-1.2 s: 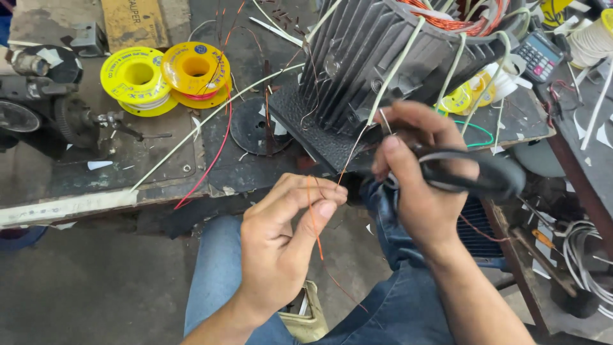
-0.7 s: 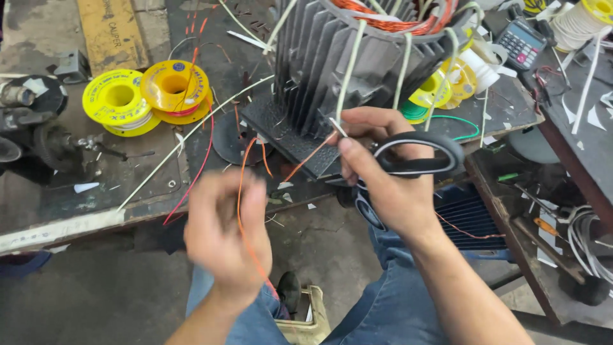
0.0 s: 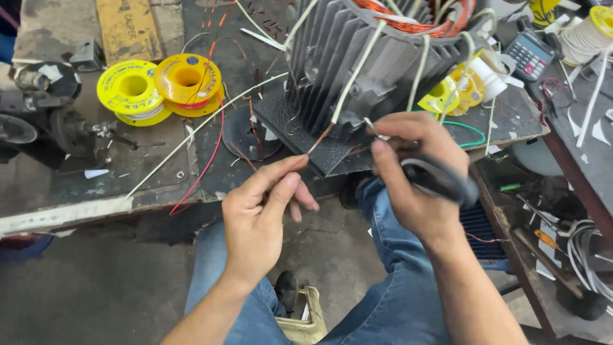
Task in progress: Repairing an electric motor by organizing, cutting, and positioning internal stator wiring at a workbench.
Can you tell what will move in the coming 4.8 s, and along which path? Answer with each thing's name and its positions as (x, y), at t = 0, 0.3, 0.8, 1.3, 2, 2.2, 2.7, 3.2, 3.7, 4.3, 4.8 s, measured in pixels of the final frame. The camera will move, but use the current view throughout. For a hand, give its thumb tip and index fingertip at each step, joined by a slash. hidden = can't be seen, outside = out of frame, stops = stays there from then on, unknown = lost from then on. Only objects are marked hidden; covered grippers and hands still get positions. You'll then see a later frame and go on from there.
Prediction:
black-handled scissors: (412, 165) (365, 198) (362, 189) (370, 190) (375, 175) (374, 177) (375, 173) (378, 169) (401, 156) (382, 199) (375, 182)
copper lead wire with white sleeve: (318, 141) (331, 147) (327, 144) (329, 148) (324, 151) (322, 151) (322, 149) (333, 155) (349, 146) (329, 148) (325, 149)
left hand: (294, 176)/(306, 158) (312, 195)/(319, 173) (307, 192)/(321, 174) (309, 197)/(318, 178) (299, 194)/(310, 175) (296, 193)/(306, 167) (290, 190)/(308, 169) (314, 208)/(312, 172) (330, 206)/(306, 181) (277, 178)/(305, 200) (281, 184)/(306, 208)
right hand: (378, 140)/(376, 135) (325, 192)/(325, 173) (333, 179)/(330, 157) (340, 173)/(338, 153) (350, 151)/(346, 136) (342, 165)/(335, 141) (351, 185)/(341, 135) (339, 154)/(348, 116) (358, 149)/(353, 145) (351, 171)/(353, 161) (349, 145)/(349, 140)

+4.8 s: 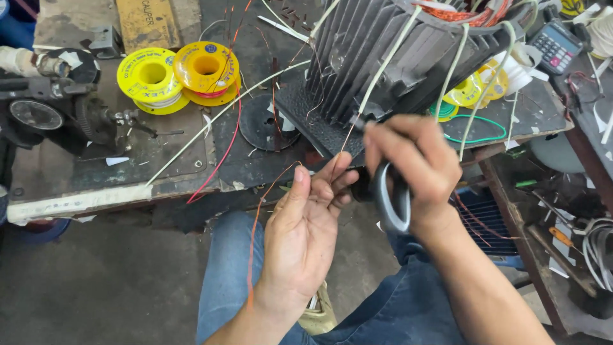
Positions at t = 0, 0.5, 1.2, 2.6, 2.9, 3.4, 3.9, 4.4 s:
black-handled scissors: (397, 172) (404, 167) (391, 184) (433, 148) (431, 146) (427, 143) (432, 149) (401, 172)
copper lead wire with white sleeve: (347, 138) (350, 136) (352, 133) (368, 148) (352, 125) (356, 131) (341, 128) (354, 140)
left hand: (300, 172)/(326, 197) (301, 178)/(331, 204) (326, 191)/(342, 194) (368, 216)/(367, 212) (278, 82)/(306, 100) (320, 172)/(343, 152) (320, 173)/(329, 146) (332, 186)/(350, 160)
right hand: (372, 133)/(372, 128) (377, 128)/(375, 124) (366, 171)/(357, 149) (392, 136)/(416, 69) (386, 133)/(384, 98) (381, 126)/(375, 95) (385, 135)/(386, 117) (379, 128)/(379, 125)

